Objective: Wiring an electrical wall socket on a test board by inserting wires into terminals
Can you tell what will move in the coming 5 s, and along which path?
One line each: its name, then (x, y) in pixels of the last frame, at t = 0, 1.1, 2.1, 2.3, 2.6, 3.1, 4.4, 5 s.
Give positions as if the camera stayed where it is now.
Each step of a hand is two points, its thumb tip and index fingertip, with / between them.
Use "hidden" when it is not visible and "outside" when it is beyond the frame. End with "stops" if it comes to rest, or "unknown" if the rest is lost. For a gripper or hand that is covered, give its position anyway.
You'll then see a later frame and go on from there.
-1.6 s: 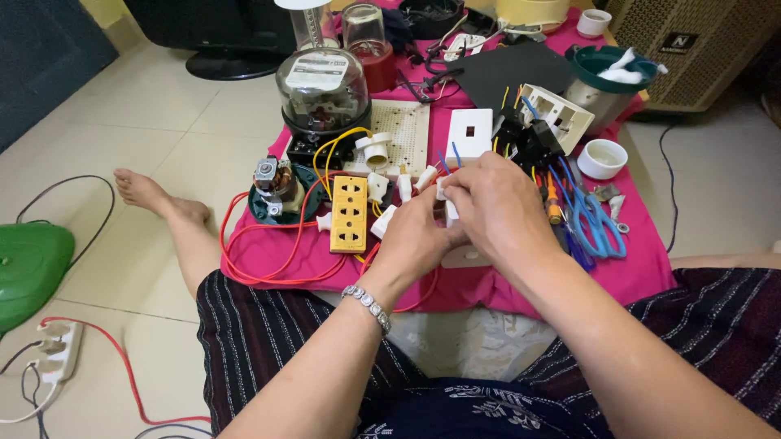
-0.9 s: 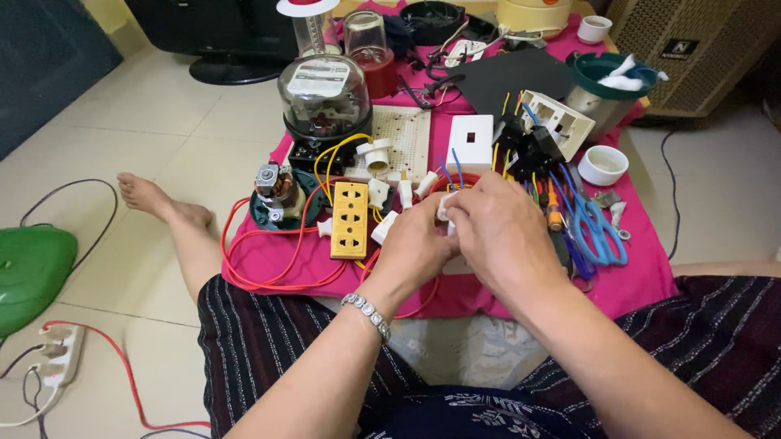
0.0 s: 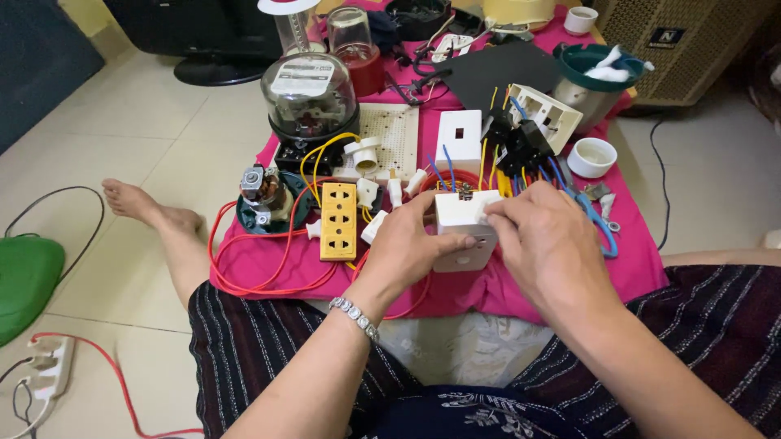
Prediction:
white wall socket box with blue wires: (466, 229) (453, 231) (469, 229) (478, 229) (479, 224) (445, 228) (447, 195) (450, 199)
crumpled white wipe: (487, 212) (438, 217) (514, 201) (540, 200) (528, 185) (441, 201) (513, 166) (459, 145)
left hand: (477, 246)/(450, 199) (460, 233)/(451, 201) (481, 243)/(454, 190) (494, 252)/(484, 171) (494, 235)/(473, 180) (456, 247)/(438, 208) (431, 180)/(406, 177) (405, 145)/(426, 170)
right hand: (493, 222)/(491, 219) (448, 225)/(441, 219) (516, 217)/(512, 208) (549, 210)/(541, 204) (530, 201)/(527, 176) (449, 214)/(443, 200) (519, 182)/(521, 158) (463, 168)/(464, 154)

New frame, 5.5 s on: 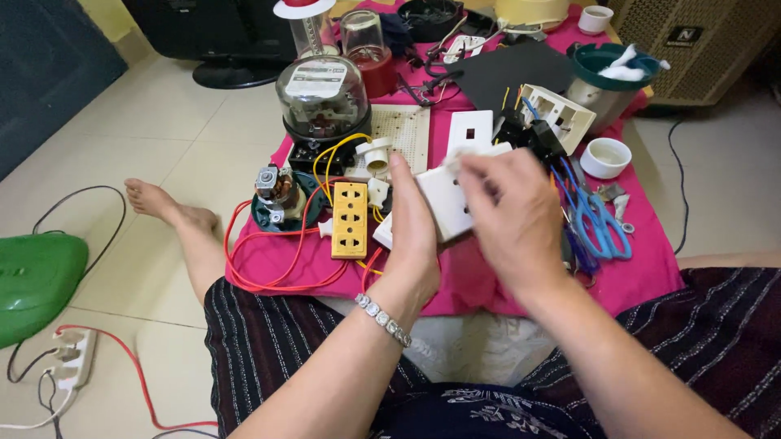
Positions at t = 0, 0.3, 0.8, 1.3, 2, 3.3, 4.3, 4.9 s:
white wall socket box with blue wires: (454, 195) (468, 183) (457, 196) (460, 190) (451, 173) (455, 187) (450, 178) (448, 176)
crumpled white wipe: (455, 161) (428, 175) (460, 159) (472, 152) (449, 189) (475, 143) (481, 176) (446, 171)
left hand: (399, 141)/(425, 157) (410, 145)/(427, 162) (415, 153)/(424, 167) (409, 141)/(426, 164) (431, 131)/(398, 163) (409, 156)/(427, 172) (432, 133)/(413, 160) (433, 133)/(410, 162)
right hand: (463, 178)/(461, 169) (437, 191)/(429, 179) (467, 176)/(463, 166) (478, 169)/(477, 159) (456, 207)/(450, 197) (478, 158)/(480, 145) (487, 188)/(485, 172) (452, 186)/(450, 169)

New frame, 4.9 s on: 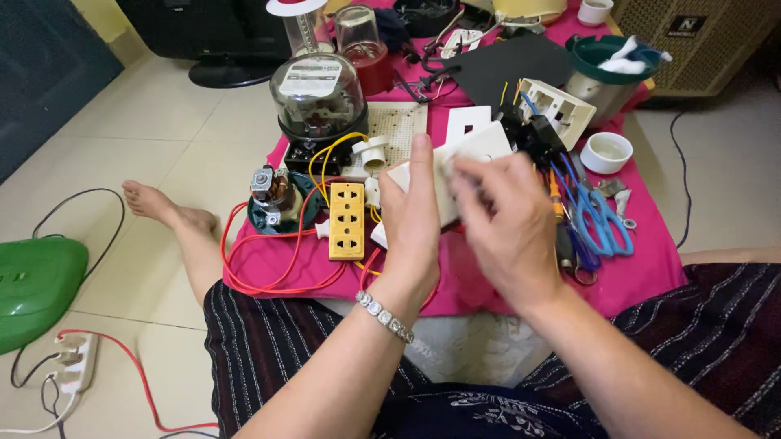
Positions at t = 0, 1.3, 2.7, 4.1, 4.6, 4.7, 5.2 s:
white wall socket box with blue wires: (451, 173) (464, 186) (493, 265) (484, 273) (484, 275) (485, 274) (490, 270)
crumpled white wipe: (449, 168) (448, 195) (545, 206) (512, 228) (506, 238) (504, 232) (521, 177)
left hand: (436, 129)/(412, 158) (445, 153)/(427, 171) (499, 271)/(484, 252) (498, 245)/(497, 240) (488, 250)/(489, 246) (489, 251)/(491, 247) (504, 247)/(487, 236)
right hand: (456, 184)/(453, 166) (456, 207)/(449, 194) (546, 190)/(549, 185) (525, 242)/(516, 219) (501, 252)/(499, 225) (500, 250)/(501, 225) (526, 195)/(517, 172)

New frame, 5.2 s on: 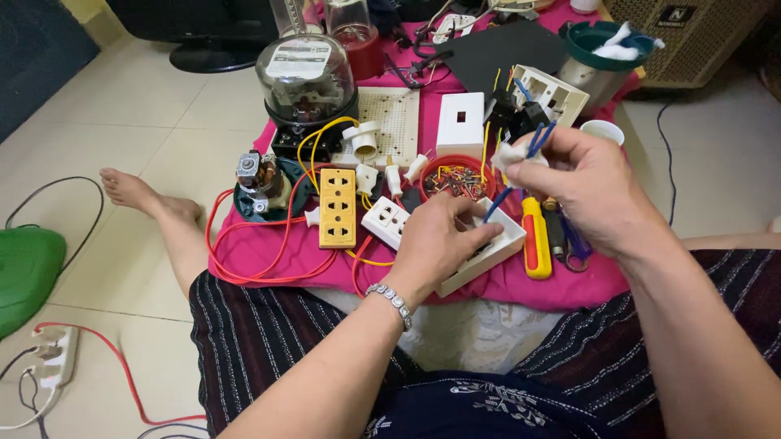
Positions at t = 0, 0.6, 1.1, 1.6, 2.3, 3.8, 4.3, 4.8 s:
crumpled white wipe: (515, 159) (515, 149) (515, 145) (508, 146) (492, 199) (497, 200) (625, 79) (486, 196)
left hand: (497, 231)/(479, 220) (489, 223)/(484, 220) (487, 221)/(483, 220) (486, 222)/(482, 219) (485, 225)/(481, 227) (483, 219)/(477, 221) stops
right hand: (519, 177)/(511, 154) (515, 164)/(506, 152) (514, 157)/(508, 156) (511, 161)/(503, 149) (493, 212)/(492, 199) (499, 208)/(489, 206) (632, 84)/(624, 66) (480, 209)/(488, 194)

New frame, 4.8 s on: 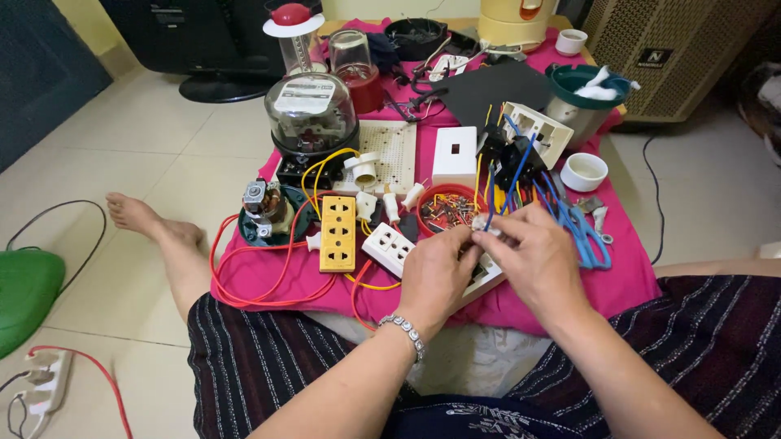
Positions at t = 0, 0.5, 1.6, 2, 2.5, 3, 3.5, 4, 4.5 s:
crumpled white wipe: (483, 224) (486, 217) (532, 100) (500, 228) (490, 233) (517, 242) (465, 231) (473, 230) (468, 261)
left hand: (478, 246)/(472, 249) (475, 244)/(474, 248) (477, 248)/(470, 248) (480, 222)/(480, 216) (486, 215)/(485, 208) (493, 242)/(466, 212) (484, 298)/(450, 242) (484, 291)/(449, 240) (497, 282)/(452, 235)
right hand: (479, 237)/(485, 223) (468, 233)/(485, 209) (527, 107)/(527, 100) (496, 247)/(502, 232) (484, 248)/(488, 232) (515, 264)/(521, 246) (463, 240)/(460, 226) (467, 237)/(468, 226) (461, 255)/(459, 250)

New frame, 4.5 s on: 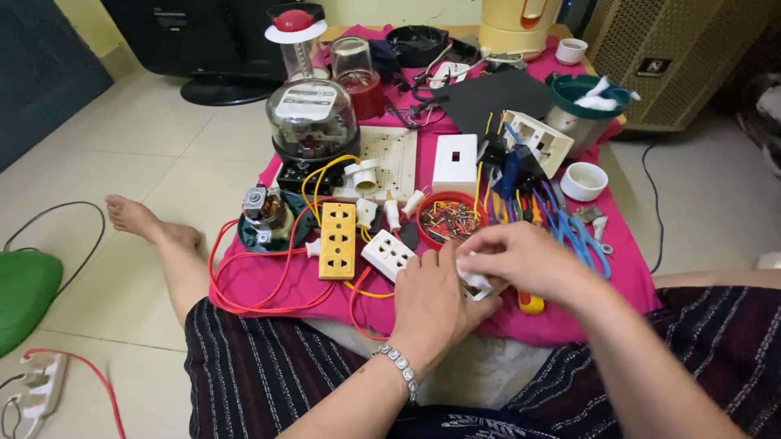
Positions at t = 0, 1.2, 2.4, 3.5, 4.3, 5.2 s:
white wall socket box with blue wires: (473, 279) (457, 266) (458, 257) (472, 256) (473, 258) (483, 261)
crumpled white wipe: (471, 273) (452, 245) hidden hidden hidden (510, 262)
left hand: (500, 296)/(455, 246) (480, 289)/(441, 217) (493, 273)/(448, 178) (500, 284)/(447, 177) (486, 283)/(461, 193) (496, 283)/(463, 228)
right hand: (464, 268)/(462, 262) (463, 244)/(459, 239) (454, 220)/(446, 217) (468, 236)/(461, 230) (475, 269)/(470, 268) (514, 279)/(503, 268)

